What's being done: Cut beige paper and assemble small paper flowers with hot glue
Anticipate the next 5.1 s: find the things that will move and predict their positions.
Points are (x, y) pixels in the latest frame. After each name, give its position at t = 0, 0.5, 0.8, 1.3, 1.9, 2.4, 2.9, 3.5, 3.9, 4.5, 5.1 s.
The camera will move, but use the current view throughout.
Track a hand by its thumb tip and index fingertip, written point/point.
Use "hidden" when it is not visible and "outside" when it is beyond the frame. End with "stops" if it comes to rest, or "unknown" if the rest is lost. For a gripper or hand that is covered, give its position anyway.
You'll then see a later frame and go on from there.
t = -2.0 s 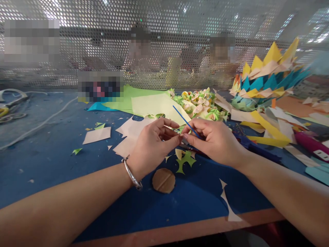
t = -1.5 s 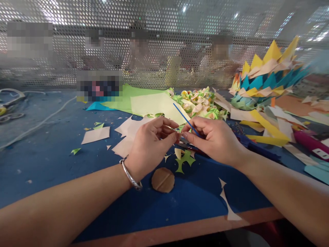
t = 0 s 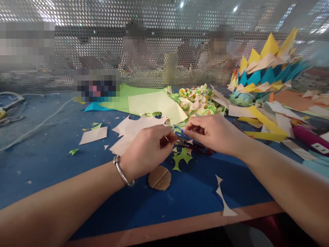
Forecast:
small yellow and beige paper flower: (175, 138) (175, 131) stops
left hand: (170, 144)/(177, 145) (174, 130)/(172, 130) (176, 135)/(172, 133) (172, 135)/(170, 132) (173, 134)/(168, 132) (173, 133)/(167, 131) (175, 132)/(168, 132) (177, 132)/(167, 132) (176, 132)/(166, 132) (176, 131)/(171, 134) (178, 135)/(174, 131)
right hand: (185, 134)/(189, 137) (182, 133)/(183, 135) (181, 134)/(181, 135) (175, 139)/(176, 136) (176, 141)/(173, 136) (180, 137)/(172, 133) (178, 138)/(172, 132) (178, 139)/(171, 133) (177, 141)/(172, 133) (180, 140)/(173, 133) (181, 138)/(174, 133)

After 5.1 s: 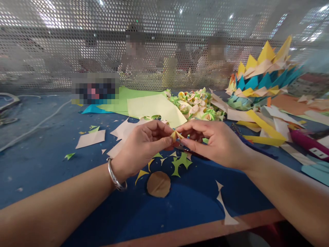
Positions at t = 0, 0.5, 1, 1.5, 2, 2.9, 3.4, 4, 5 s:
small yellow and beige paper flower: (176, 136) (171, 135) (172, 138) (176, 142) (179, 144) (177, 144) (176, 149) (178, 148) (182, 138)
left hand: (178, 140)/(174, 136) (171, 140)/(163, 139) (170, 143)/(165, 142) (175, 147)/(169, 148) (172, 147)/(171, 149) (174, 143)/(172, 139) (174, 145)/(172, 145) (169, 134)/(169, 133) (170, 143)/(178, 142)
right hand: (181, 143)/(174, 138) (180, 143)/(173, 136) (181, 143)/(173, 136) (182, 145)/(174, 139) (182, 145)/(177, 145) (184, 146)/(182, 147) (182, 153)/(174, 147) (183, 151)/(178, 149) (183, 142)/(182, 140)

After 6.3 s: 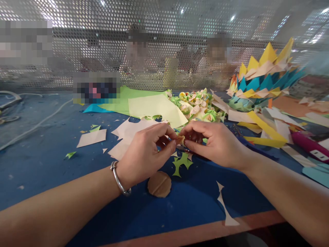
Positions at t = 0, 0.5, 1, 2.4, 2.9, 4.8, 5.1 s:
small yellow and beige paper flower: (181, 140) (179, 141) (178, 142) (179, 145) (179, 148) (180, 141) (180, 143)
dark blue hot glue gun: (245, 143) (245, 143) (245, 143) (245, 143) (245, 143) (262, 136) (268, 136)
left hand: (174, 142)/(177, 144) (175, 145)/(176, 146) (173, 147)/(174, 150) (173, 147)/(176, 150) (171, 153)/(173, 155) (172, 142)/(175, 148) (172, 145)/(175, 151)
right hand: (184, 143)/(181, 143) (182, 144)/(179, 144) (182, 145)/(182, 149) (183, 146)/(181, 150) (182, 149)/(179, 152) (259, 142)/(255, 138) (263, 142)/(268, 145)

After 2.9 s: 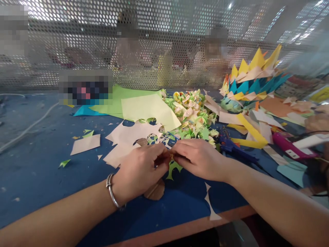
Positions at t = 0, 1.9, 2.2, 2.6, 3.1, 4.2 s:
dark blue hot glue gun: (230, 148) (247, 139) (251, 140) (254, 141) (235, 163) (224, 173)
left hand: (164, 160)/(166, 162) (165, 152)/(168, 157) (165, 154)/(168, 159) (165, 155)/(168, 160) (165, 153)/(169, 158) (165, 158)/(170, 162)
right hand: (175, 156)/(172, 158) (243, 145)/(241, 140) (247, 146)/(251, 149) (241, 143)/(242, 152) (224, 173)/(226, 183) (216, 179)/(212, 183)

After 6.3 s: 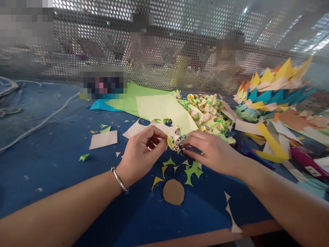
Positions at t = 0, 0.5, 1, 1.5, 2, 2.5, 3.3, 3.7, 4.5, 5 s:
small yellow and beige paper flower: (170, 141) (172, 142) (174, 143) (177, 145) (177, 145) (177, 147) (177, 148) stops
left hand: (166, 141)/(165, 141) (167, 143)/(168, 143) (170, 147)/(170, 147) (171, 148)/(172, 149) (171, 148)/(173, 150) (170, 150)/(173, 152) (171, 151)/(174, 153) stops
right hand: (186, 150)/(184, 150) (178, 149)/(178, 149) (187, 142)/(186, 144) (185, 146)/(185, 147) (183, 147)/(184, 148) (184, 148)/(182, 147) (183, 149)/(182, 148) (183, 148)/(183, 149) stops

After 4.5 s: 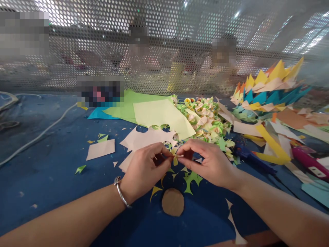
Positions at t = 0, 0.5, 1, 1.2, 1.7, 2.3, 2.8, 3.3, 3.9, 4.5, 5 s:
left hand: (168, 160)/(171, 162) (169, 161)/(172, 163) (169, 162)/(171, 165) (168, 163)/(171, 165) (170, 162)/(172, 164) (171, 163)/(173, 167) (170, 159)/(171, 161) (171, 156)/(169, 154) (169, 155)/(172, 156) (168, 156)/(173, 158) (169, 156)/(174, 159)
right hand: (180, 160)/(179, 159) (180, 158)/(179, 160) (181, 157)/(179, 160) (180, 158)/(179, 160) (181, 157)/(179, 156) (181, 158)/(178, 156) (187, 151)/(183, 150) (185, 155)/(182, 156) (184, 161)/(181, 160) stops

